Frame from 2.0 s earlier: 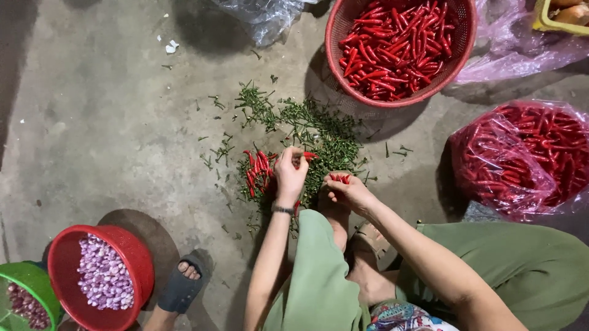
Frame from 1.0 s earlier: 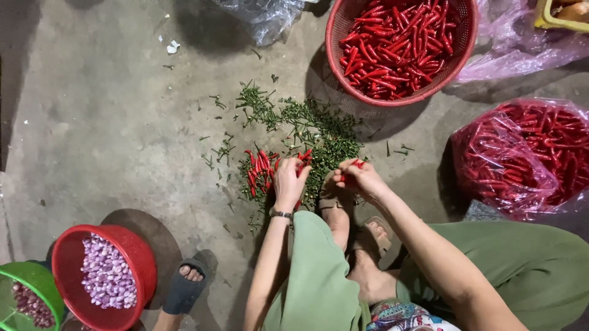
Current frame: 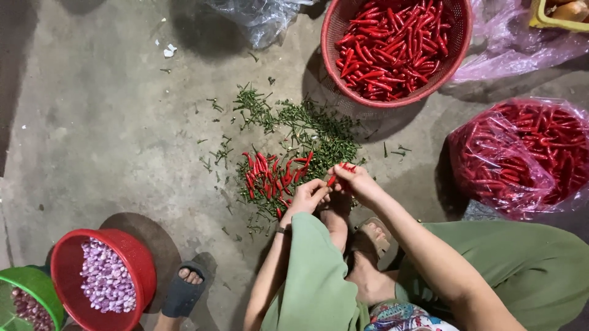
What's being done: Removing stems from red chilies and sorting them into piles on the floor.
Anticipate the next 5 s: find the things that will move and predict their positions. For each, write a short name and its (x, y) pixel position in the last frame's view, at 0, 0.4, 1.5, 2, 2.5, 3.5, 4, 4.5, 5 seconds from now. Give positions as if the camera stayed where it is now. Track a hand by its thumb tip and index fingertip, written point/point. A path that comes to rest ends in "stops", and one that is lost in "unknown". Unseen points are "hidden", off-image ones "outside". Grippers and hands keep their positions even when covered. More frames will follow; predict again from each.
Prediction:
handful of red chilies: (346, 170) (344, 178) (352, 174) (344, 182) (344, 178) (343, 189) (336, 181) (344, 186) (343, 183)
left hand: (327, 189)/(331, 191) (314, 153)/(307, 151) (309, 165)/(305, 158) (308, 166)/(304, 162) (319, 171)/(315, 165) (299, 181)/(293, 177) (321, 194)/(317, 190) (285, 174)/(287, 169) (270, 162)/(266, 160)
right hand: (335, 166)/(332, 172) (335, 172)/(333, 173) (341, 170)/(343, 171) (331, 178)/(331, 177) (331, 175)/(330, 175) (329, 178)/(332, 186) (319, 186)/(321, 181) (333, 175)/(331, 176) (330, 183)/(332, 179)

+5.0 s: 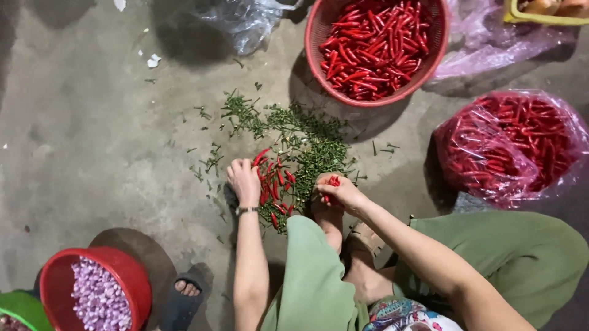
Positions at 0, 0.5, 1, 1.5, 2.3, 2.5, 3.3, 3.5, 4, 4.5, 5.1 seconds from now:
handful of red chilies: (330, 187) (327, 191) (328, 186) (322, 185) (344, 140) (363, 54) hidden hidden hidden hidden hidden
left hand: (258, 169)/(253, 167) (319, 205)/(318, 205) (286, 180)/(276, 180) (310, 196)/(310, 192) (271, 173)/(271, 170) (283, 165)/(278, 164) (316, 198)/(320, 197) (316, 201)/(319, 201) (299, 187)/(290, 185) (315, 204)/(314, 205) (289, 196)/(283, 193)
right hand: (318, 187)/(319, 183) (316, 179)/(320, 189) (317, 185)/(318, 185) (308, 192)/(310, 186) (346, 119)/(337, 127) (375, 103)/(370, 106) (311, 196)/(314, 192) (311, 195)/(314, 193) (320, 182)/(320, 182) (311, 193)/(312, 190) (313, 194)/(314, 190)

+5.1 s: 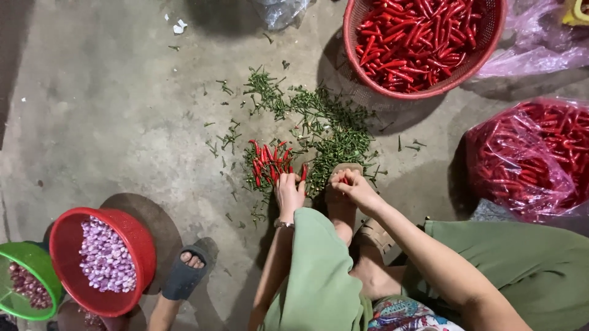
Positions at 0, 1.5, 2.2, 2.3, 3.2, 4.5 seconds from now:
left hand: (305, 183)/(299, 180) (324, 189)/(323, 188) (286, 161)/(288, 157) (277, 152)/(277, 153) (332, 189)/(333, 194) (277, 169)/(272, 165)
right hand: (332, 185)/(333, 181) (334, 177)/(330, 179) (337, 179)/(333, 176) (337, 179)/(335, 176) (336, 172)/(334, 176) (334, 184)/(332, 179)

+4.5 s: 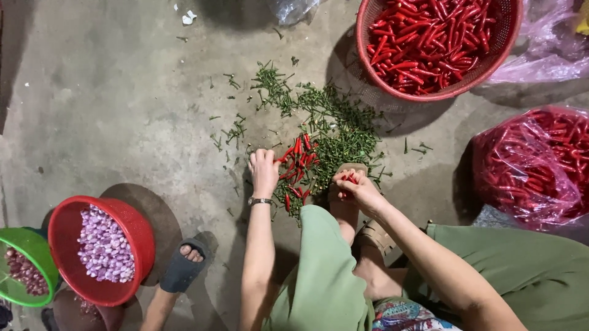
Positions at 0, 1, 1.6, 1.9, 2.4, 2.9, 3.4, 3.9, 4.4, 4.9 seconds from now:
handful of red chilies: (351, 182) (338, 187) (345, 182) (346, 187) (343, 183) (350, 182) (347, 178) (353, 176) (351, 178) (356, 170)
left hand: (280, 165)/(275, 160) (316, 188)/(314, 181) (308, 184)/(307, 180) (325, 198)/(327, 194) (266, 178)/(261, 178) (297, 152)/(288, 150) (328, 186)/(324, 180) (333, 180)/(335, 176) (329, 172)/(332, 164) (339, 182)/(337, 164)
right hand: (337, 182)/(335, 177) (330, 183)/(329, 178) (329, 187)/(332, 175) (339, 171)/(338, 180) (331, 183)/(330, 179) (339, 174)/(340, 176) (332, 173)/(332, 169) (336, 174)/(337, 169) (337, 173)/(339, 174) (343, 166)/(344, 166)

